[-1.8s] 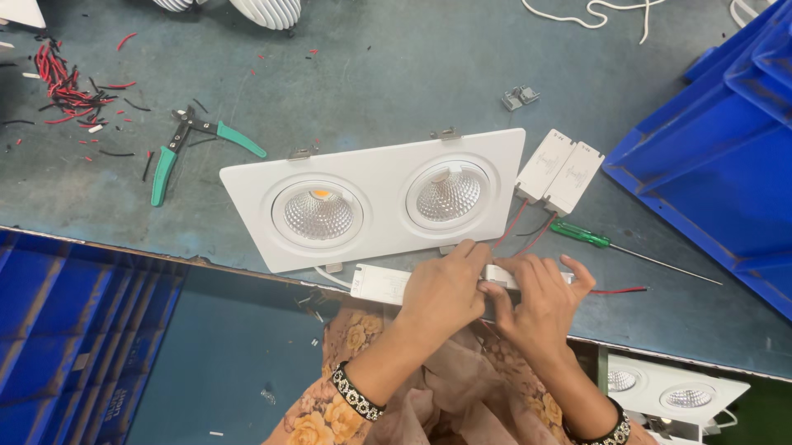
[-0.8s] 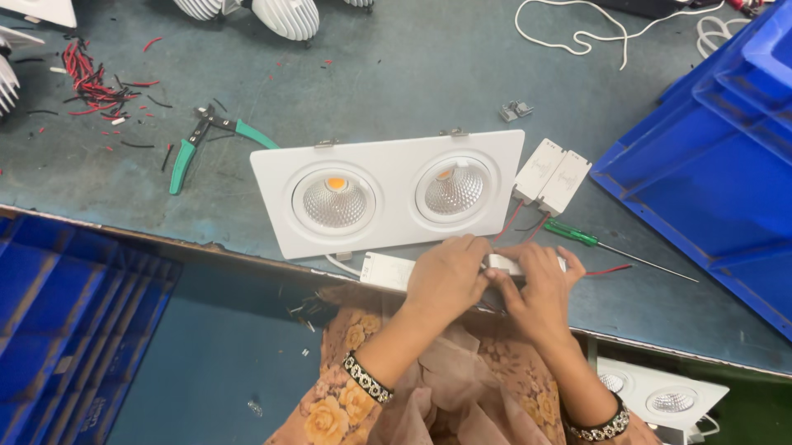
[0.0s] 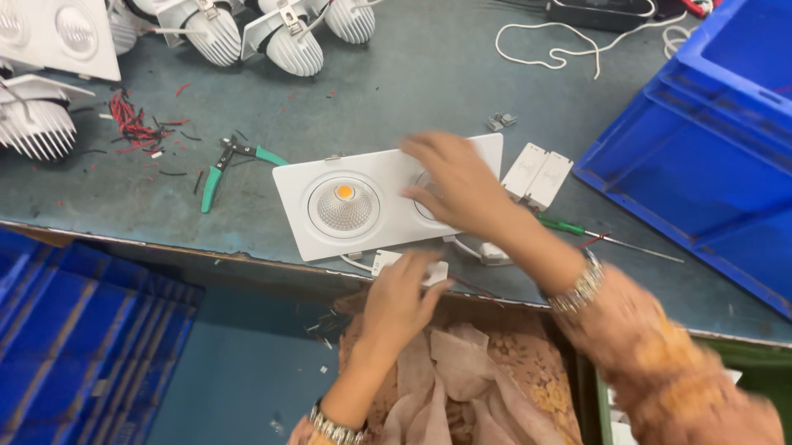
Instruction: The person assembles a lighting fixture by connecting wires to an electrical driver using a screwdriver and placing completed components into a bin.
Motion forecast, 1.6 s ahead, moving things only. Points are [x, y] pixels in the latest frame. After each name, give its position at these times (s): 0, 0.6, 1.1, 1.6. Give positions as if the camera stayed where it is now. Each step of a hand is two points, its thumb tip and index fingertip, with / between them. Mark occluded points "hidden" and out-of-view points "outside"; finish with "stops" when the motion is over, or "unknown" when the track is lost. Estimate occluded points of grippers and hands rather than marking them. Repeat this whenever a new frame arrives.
white twin downlight fixture: [390, 198] [572, 272] outside outside
left hand: [448, 284]/[436, 254] [333, 297]/[335, 285] unknown
right hand: [414, 198]/[413, 157] [687, 284]/[694, 267] outside outside

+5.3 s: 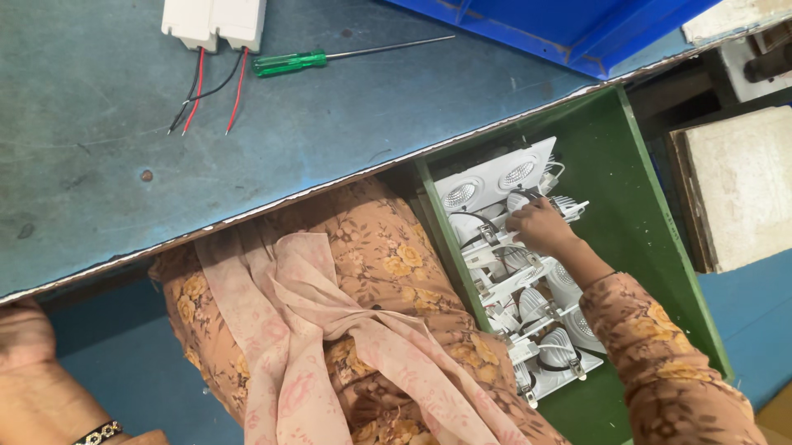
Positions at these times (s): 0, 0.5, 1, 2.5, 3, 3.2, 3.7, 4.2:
right hand: [513, 243]/[512, 230] [513, 236]/[511, 230] [513, 237]/[510, 228] [229, 224]/[209, 207] [281, 185]/[271, 177] [283, 180]/[276, 172] [269, 199]/[263, 195] [262, 192]/[255, 184]

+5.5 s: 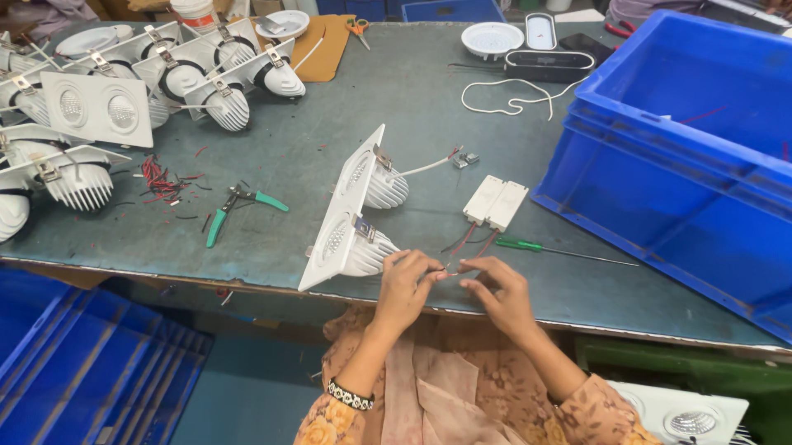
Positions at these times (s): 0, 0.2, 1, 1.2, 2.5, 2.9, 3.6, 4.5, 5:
white LED driver box: [506, 205] [506, 205] [506, 205] [509, 205] [472, 264] [477, 285] stops
green-handled screwdriver: [561, 252] [561, 252] [561, 252] [561, 252] [561, 252] [561, 252] [570, 263] [559, 281] [553, 268]
left hand: [441, 273]/[439, 271] [442, 275]/[440, 272] [437, 284]/[437, 278] [436, 280]/[437, 274] [435, 279]/[435, 274] [428, 286]/[437, 276] [433, 285]/[436, 278] [431, 295]/[436, 281] [437, 296]/[438, 284]
right hand: [465, 282]/[464, 264] [462, 279]/[458, 266] [527, 252]/[523, 260] [491, 218]/[512, 194] [510, 265]/[514, 243] [492, 306]/[473, 273] [524, 259]/[525, 242] [619, 230]/[604, 253] [597, 228]/[550, 251]

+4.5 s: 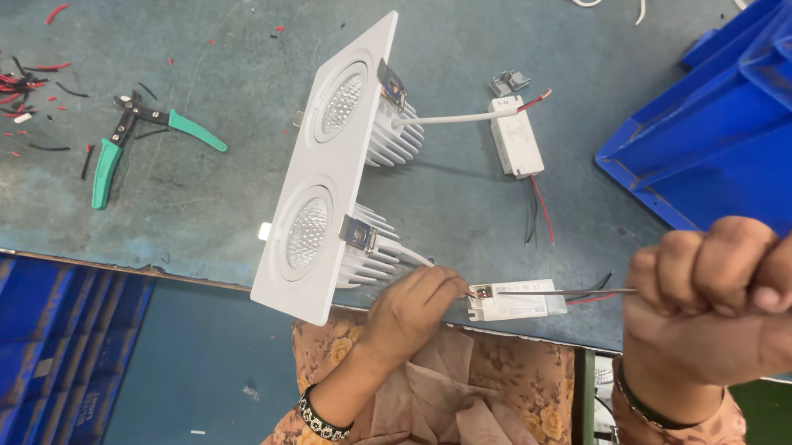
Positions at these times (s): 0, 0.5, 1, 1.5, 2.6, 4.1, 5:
green-handled screwdriver: [631, 292] [637, 285] [611, 273] [604, 270] [599, 278] [584, 317] [585, 329]
left hand: [448, 299]/[459, 285] [457, 302]/[461, 288] [445, 280]/[450, 267] [444, 281]/[452, 266] [445, 289]/[457, 265] [451, 301]/[465, 264] [449, 303]/[461, 268]
right hand: outside/[755, 302] [790, 284]/[665, 285] outside/[759, 278] outside/[704, 270] [701, 315]/[701, 312] [683, 322]/[688, 331] [674, 331]/[680, 350]

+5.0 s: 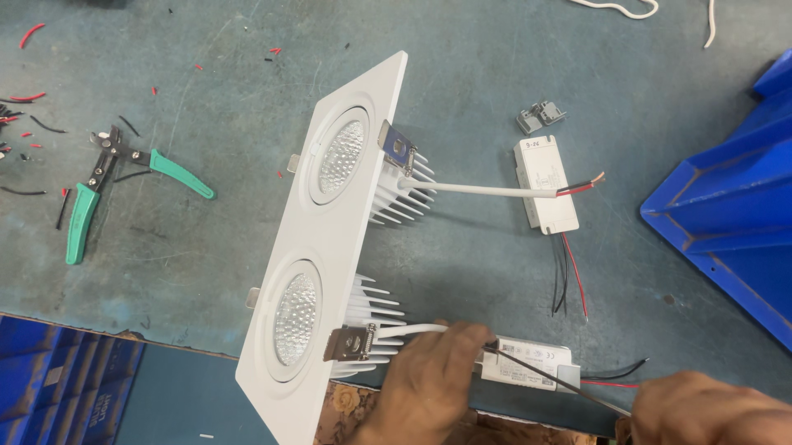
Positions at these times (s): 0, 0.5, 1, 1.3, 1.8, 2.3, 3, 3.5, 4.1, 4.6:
green-handled screwdriver: [619, 410] [677, 423] [580, 431] outside outside outside outside [535, 436] outside [542, 404]
left hand: [462, 361]/[477, 327] [480, 330]/[469, 309] [504, 385]/[469, 338] [495, 397]/[457, 354] [495, 442]/[491, 410] outside outside/[499, 443] [488, 411]/[508, 425] [503, 432]/[502, 408] [491, 427]/[503, 424]
right hand: [735, 441]/outside [611, 391]/[631, 379] [534, 396]/[543, 393] [603, 416]/[620, 415] [540, 437]/[541, 437] [524, 406]/[522, 419] outside [526, 385]/[518, 400] outside/[549, 438] [507, 376]/[504, 381]

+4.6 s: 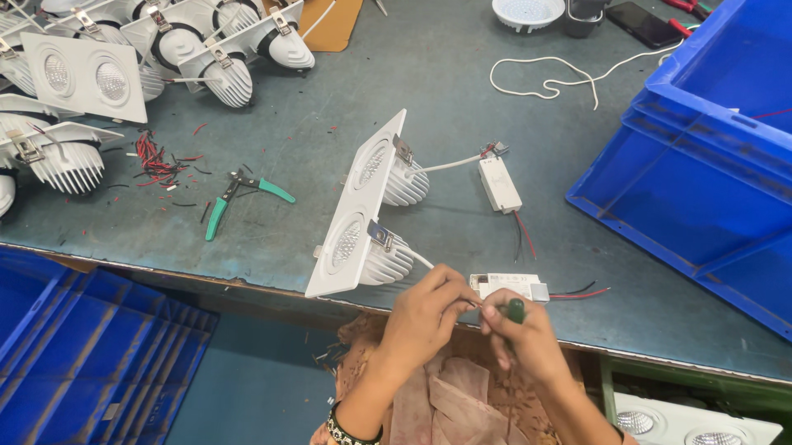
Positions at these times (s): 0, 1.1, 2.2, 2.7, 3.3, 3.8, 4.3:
green-handled screwdriver: [514, 328] [502, 319] [504, 318] [502, 354] [513, 349] [508, 330] [508, 359]
left hand: [466, 304]/[472, 298] [460, 302]/[465, 297] [458, 306]/[457, 299] [454, 314]/[461, 304] [454, 306]/[460, 302] [457, 309]/[457, 305] [459, 318]/[462, 313]
right hand: [486, 309]/[486, 316] [483, 313]/[483, 312] [477, 309]/[479, 299] [486, 327]/[485, 335] [484, 326]/[492, 313] [483, 316]/[486, 312] [490, 319]/[489, 333]

